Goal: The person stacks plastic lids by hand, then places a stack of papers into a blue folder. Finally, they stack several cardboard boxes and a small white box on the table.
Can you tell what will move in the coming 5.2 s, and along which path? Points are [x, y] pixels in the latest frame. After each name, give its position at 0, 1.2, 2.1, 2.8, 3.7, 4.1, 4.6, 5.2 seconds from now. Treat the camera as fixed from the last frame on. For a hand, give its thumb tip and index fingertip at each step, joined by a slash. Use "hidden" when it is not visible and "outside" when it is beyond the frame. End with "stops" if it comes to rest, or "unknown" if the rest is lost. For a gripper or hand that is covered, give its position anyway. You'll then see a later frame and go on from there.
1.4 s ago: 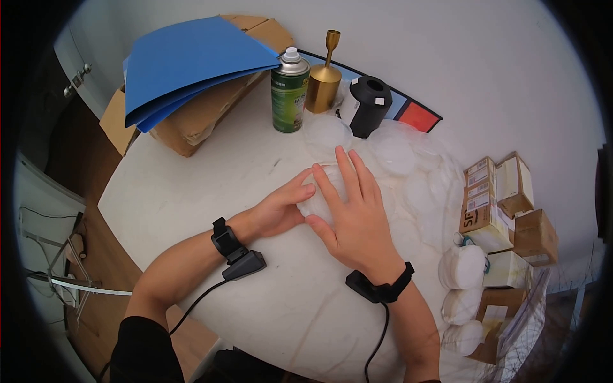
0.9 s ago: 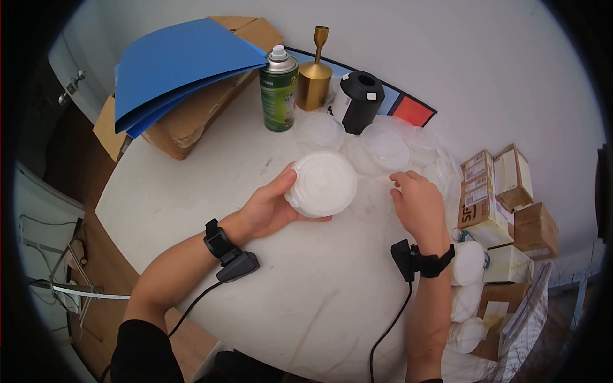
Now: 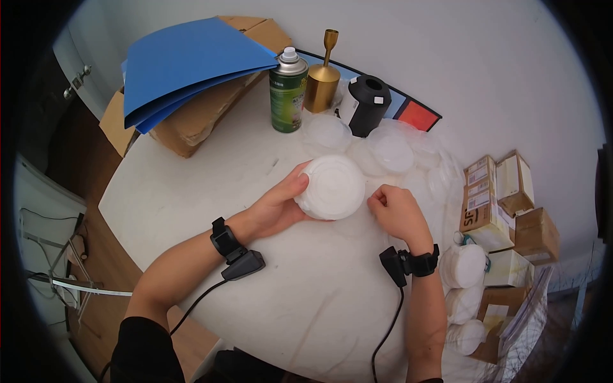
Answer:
stack of translucent plastic lids: [331, 188] hidden [329, 196] [334, 189] [318, 172] [323, 176] [337, 194] [335, 196]
clear plastic lid: [352, 213] [338, 184] hidden hidden hidden hidden hidden hidden
clear plastic lid: hidden hidden [418, 191] [428, 195] [370, 197] [357, 198] [349, 199] [340, 197]
right hand: [371, 203]/[375, 201] [366, 186]/[373, 190] [306, 217]/[322, 163] [427, 219]/[421, 215] [391, 211]/[395, 205] [382, 194]/[388, 196] [380, 181]/[386, 182] [371, 181]/[378, 181]

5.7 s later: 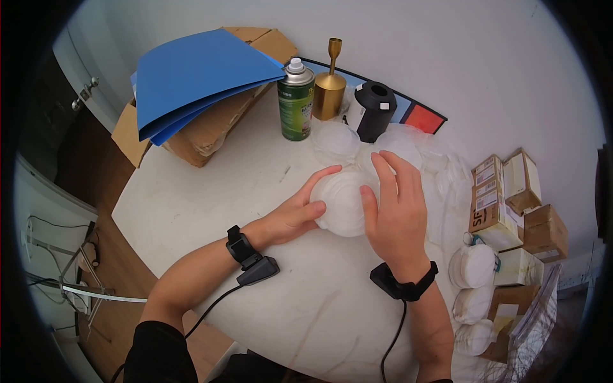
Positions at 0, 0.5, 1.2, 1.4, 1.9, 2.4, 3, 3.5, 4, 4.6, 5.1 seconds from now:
stack of translucent plastic lids: [343, 203] [337, 202] [334, 264] [335, 266] [345, 254] [391, 227] [401, 279] [415, 321] [418, 321] [397, 271] [379, 212]
clear plastic lid: [336, 143] [336, 143] [333, 143] [340, 160] [411, 237] [424, 282] [435, 282] [426, 329] [420, 330] hidden hidden
clear plastic lid: hidden hidden hidden hidden hidden hidden hidden hidden hidden [479, 244] [441, 210]
left hand: [324, 202]/[340, 167] [332, 210]/[341, 174] [309, 260]/[360, 236] [311, 263]/[362, 236] [324, 247]/[361, 222] [379, 217]/[395, 207] [399, 284]/[406, 244] [413, 336]/[413, 283] [416, 343]/[417, 286] [377, 267]/[386, 236] [366, 210]/[378, 193]
right hand: [364, 191]/[373, 159] [320, 223]/[325, 174] [319, 170]/[317, 143] [331, 203]/[327, 171] [402, 286]/[405, 263] [430, 301]/[435, 295] [451, 293]/[455, 282] [440, 330]/[453, 326] [432, 326]/[449, 322] [385, 315]/[416, 270] [430, 235]/[429, 234]

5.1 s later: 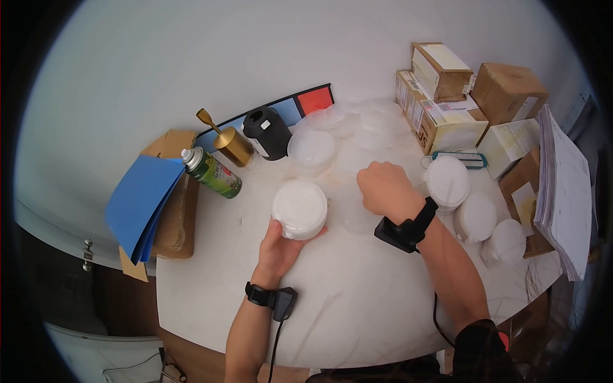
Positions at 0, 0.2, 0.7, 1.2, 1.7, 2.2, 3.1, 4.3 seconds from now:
stack of translucent plastic lids: [300, 210] [303, 211] [303, 211] [301, 212] [301, 214] [296, 216] [298, 213] [308, 226]
clear plastic lid: [362, 165] [360, 165] [353, 173] [346, 193] [328, 130] [294, 210] hidden hidden
clear plastic lid: hidden hidden hidden hidden hidden [306, 295] [316, 323] [314, 225]
left hand: [276, 219]/[298, 194] [278, 220]/[299, 195] [277, 219]/[301, 195] [276, 220]/[301, 196] [271, 226]/[294, 194] [269, 218]/[290, 194] [273, 218]/[290, 193] [276, 232]/[302, 198]
right hand: [372, 191]/[372, 191] [369, 184]/[371, 181] [352, 193]/[358, 184] [349, 214]/[343, 193] [349, 145]/[354, 142] [312, 200]/[319, 195] [333, 314]/[320, 299] [325, 208]/[310, 196]

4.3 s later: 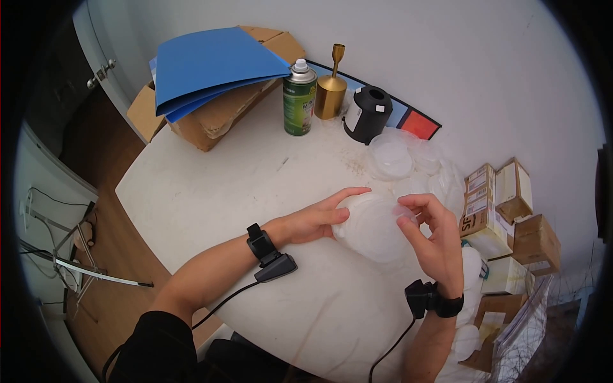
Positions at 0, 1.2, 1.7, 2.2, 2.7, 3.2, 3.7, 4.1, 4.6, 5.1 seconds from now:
stack of translucent plastic lids: [367, 222] [364, 233] [363, 234] [361, 227] [363, 204] [356, 191] [352, 186] [367, 212] [366, 225] [366, 225]
clear plastic lid: [381, 228] [368, 235] [366, 234] hidden hidden hidden hidden hidden hidden hidden
clear plastic lid: hidden hidden hidden hidden [402, 225] [392, 227] [397, 212] [442, 208] [381, 233] [371, 227]
left hand: [349, 209]/[370, 194] [348, 216]/[371, 201] [350, 214]/[373, 201] [351, 205]/[360, 191] [341, 183]/[363, 186] [326, 166]/[361, 179] [321, 166]/[355, 170] [343, 199]/[364, 186] [351, 223]/[372, 193] [349, 222]/[367, 187]
right hand: [404, 223]/[400, 204] [377, 220]/[365, 208] [368, 222]/[357, 205] [330, 239]/[356, 186] [407, 234]/[413, 213] [410, 226]/[411, 216] [413, 217]/[409, 207] [444, 203]/[460, 176] [382, 218]/[385, 194] [366, 219]/[370, 197]

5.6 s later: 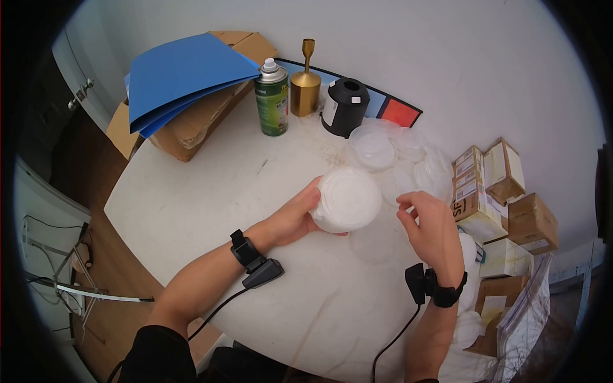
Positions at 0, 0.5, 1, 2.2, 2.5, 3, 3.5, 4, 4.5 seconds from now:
stack of translucent plastic lids: [347, 199] [345, 198] [337, 186] [342, 195] [344, 194] [344, 197] [345, 205] [339, 185] [348, 202]
clear plastic lid: [402, 188] [390, 203] [378, 197] [366, 188] [354, 191] [352, 196] [349, 203] hidden hidden
clear plastic lid: [374, 241] [374, 241] [374, 241] [374, 241] [374, 241] [369, 236] [367, 234] [366, 232] [410, 190]
left hand: [314, 184]/[345, 181] [311, 179]/[344, 179] [302, 169]/[339, 173] [325, 201]/[330, 167] [324, 203]/[329, 163] [325, 202]/[333, 164] [325, 201]/[341, 179] [304, 172]/[335, 171] [327, 205]/[338, 170]
right hand: [404, 214]/[402, 203] [387, 223]/[389, 221] [387, 216]/[388, 215] [388, 196]/[393, 174] [368, 202]/[383, 179] [360, 209]/[380, 181] [336, 220]/[336, 179] [385, 225]/[389, 224] [433, 184]/[434, 178]

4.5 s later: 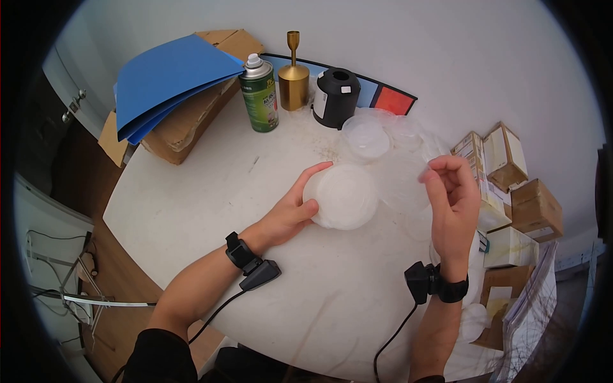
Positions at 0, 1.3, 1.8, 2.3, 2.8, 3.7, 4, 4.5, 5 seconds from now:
stack of translucent plastic lids: [341, 196] [339, 200] [340, 203] [340, 197] [339, 192] [341, 200] [343, 201] [343, 207] [341, 211]
clear plastic lid: [402, 182] [347, 198] hidden hidden hidden hidden hidden hidden hidden
clear plastic lid: hidden hidden [425, 215] [425, 215] [417, 212] [373, 200] [357, 198] [359, 217] [351, 213]
left hand: [318, 200]/[330, 164] [318, 201]/[332, 167] [321, 212]/[335, 176] [306, 192]/[337, 173] [307, 188]/[333, 169] [315, 199]/[333, 171] [311, 194]/[335, 173] [317, 206]/[339, 175] [311, 212]/[341, 176]
right hand: [429, 174]/[430, 167] [359, 193]/[372, 170] [306, 227]/[317, 174] [427, 208]/[435, 186] [410, 220]/[419, 201] [392, 208]/[384, 190] [390, 206]/[377, 183] [372, 208]/[375, 178] [360, 205]/[359, 181]

